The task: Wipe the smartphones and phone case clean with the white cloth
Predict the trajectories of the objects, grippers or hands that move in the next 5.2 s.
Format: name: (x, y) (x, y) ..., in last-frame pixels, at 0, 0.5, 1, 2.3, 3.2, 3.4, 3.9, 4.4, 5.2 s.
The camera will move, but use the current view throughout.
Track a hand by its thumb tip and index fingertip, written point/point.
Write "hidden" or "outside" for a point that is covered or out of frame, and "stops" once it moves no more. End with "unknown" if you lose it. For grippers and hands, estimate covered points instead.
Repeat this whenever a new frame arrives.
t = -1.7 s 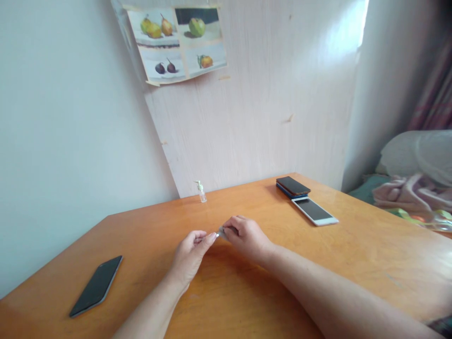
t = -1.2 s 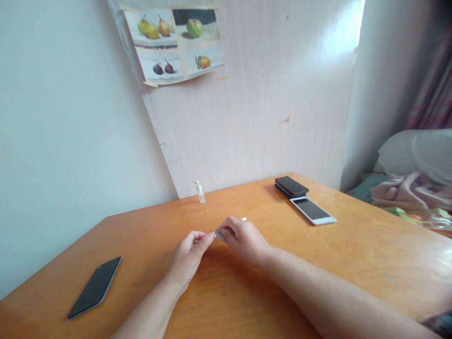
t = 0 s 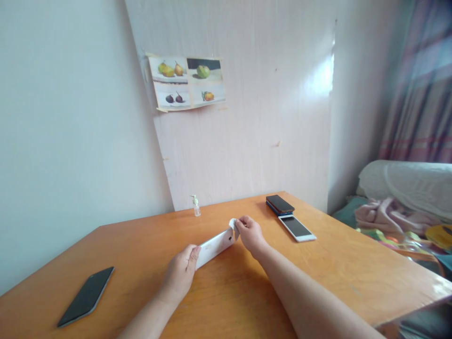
white smartphone with silver back: (214, 248) (208, 259) (208, 300) (201, 333) outside (207, 322) outside outside outside
small white cloth: (234, 226) (238, 231) (227, 249) (226, 293) hidden hidden hidden hidden (219, 295)
left hand: (201, 248)/(200, 261) (192, 249)/(194, 266) (183, 290)/(184, 308) outside/(190, 331) outside/(189, 336) outside/(189, 336) outside/(189, 337) outside/(187, 331) outside/(188, 326)
right hand: (237, 222)/(236, 227) (240, 225)/(239, 224) (230, 248)/(227, 241) (230, 300)/(222, 293) (208, 336)/(208, 307) outside/(196, 325) (204, 326)/(201, 307) (207, 307)/(206, 293) (221, 296)/(215, 292)

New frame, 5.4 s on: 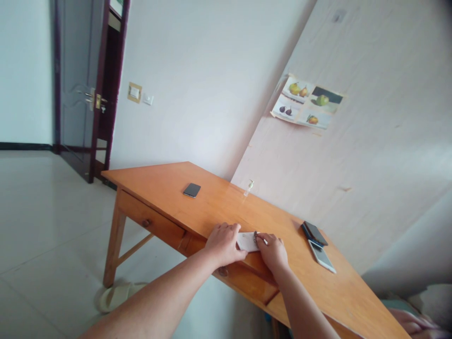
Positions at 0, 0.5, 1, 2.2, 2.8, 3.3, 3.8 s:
right hand: (259, 238)/(255, 236) (255, 239)/(252, 246) (258, 236)/(258, 239) (242, 235)/(241, 238) (247, 231)/(247, 236) (255, 233)/(254, 239) (259, 236)/(259, 242)

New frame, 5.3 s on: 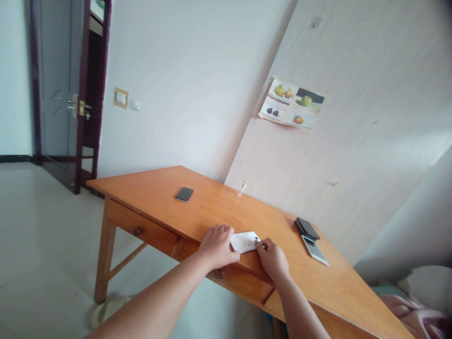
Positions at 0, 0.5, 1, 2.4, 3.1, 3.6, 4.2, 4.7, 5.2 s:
small white cloth: (258, 243) (256, 242) (257, 241) hidden hidden (254, 236) (250, 236) (247, 235) (242, 235)
right hand: (257, 244)/(257, 249) (254, 244)/(253, 248) (253, 243)/(252, 247) (242, 244)/(243, 248) (255, 237)/(255, 243) (254, 236)/(253, 241) (250, 236)/(249, 241) (247, 236)/(247, 239) (243, 235)/(243, 239)

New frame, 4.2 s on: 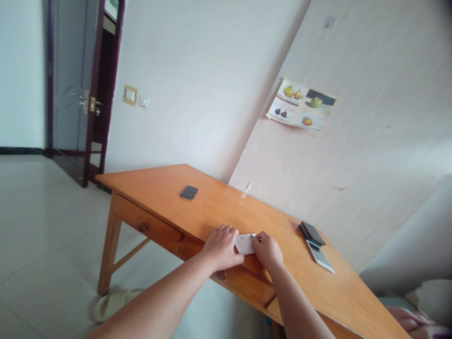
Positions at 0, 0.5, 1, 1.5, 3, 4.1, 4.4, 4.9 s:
white smartphone with silver back: (244, 244) (243, 244) (241, 244) (247, 243) (250, 242) (251, 234) (248, 231) (244, 226)
small white cloth: (254, 237) (251, 237) (246, 236) (261, 236) (266, 241) (263, 226) (258, 219) (253, 211)
left hand: (240, 254)/(237, 240) (240, 254)/(237, 240) (240, 254)/(238, 236) (239, 254)/(237, 241) (241, 249)/(238, 241) (243, 237)/(234, 241) (240, 237)/(236, 237) (236, 234)/(234, 236)
right hand: (254, 238)/(253, 242) (251, 237)/(251, 241) (247, 236)/(247, 240) (261, 235)/(261, 241) (268, 241)/(267, 246) (263, 226)/(261, 232) (257, 220)/(257, 223) (253, 209)/(252, 214)

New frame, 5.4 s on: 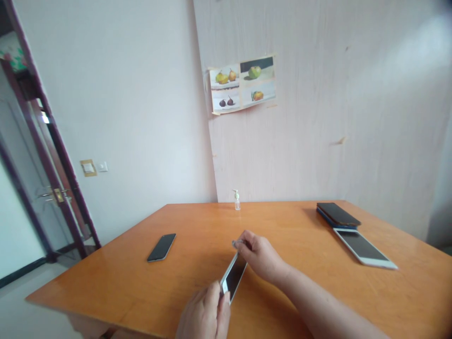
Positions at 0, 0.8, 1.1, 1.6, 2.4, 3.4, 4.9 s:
white smartphone with silver back: (234, 274) (235, 275) (242, 254) (235, 275) (233, 280) (233, 279) (235, 272)
small white cloth: (237, 244) (239, 241) (215, 278) (239, 242) (230, 254) (225, 260) (250, 246)
right hand: (237, 245)/(241, 252) (239, 243)/(243, 250) (223, 281)/(225, 289) (239, 244)/(244, 252) (233, 254)/(235, 261) (230, 260)/(232, 267) (253, 247)/(255, 254)

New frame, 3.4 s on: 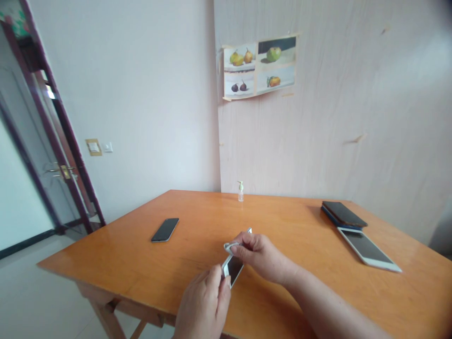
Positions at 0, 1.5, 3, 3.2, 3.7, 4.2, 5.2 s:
white smartphone with silver back: (234, 266) (237, 259) (255, 213) (259, 214) stops
small white cloth: (229, 247) (252, 236) (260, 224) (276, 216) (271, 219) (265, 223) (276, 219)
left hand: (226, 280)/(226, 286) (225, 277)/(223, 288) (247, 218)/(247, 221) (250, 221)/(251, 224) (250, 221)/(251, 224) (249, 220)/(250, 222) (251, 219)/(253, 220)
right hand: (234, 247)/(235, 254) (255, 237)/(256, 244) (263, 217)/(265, 224) (273, 213)/(276, 219) (270, 213)/(274, 221) (264, 214)/(269, 223) (277, 211)/(277, 218)

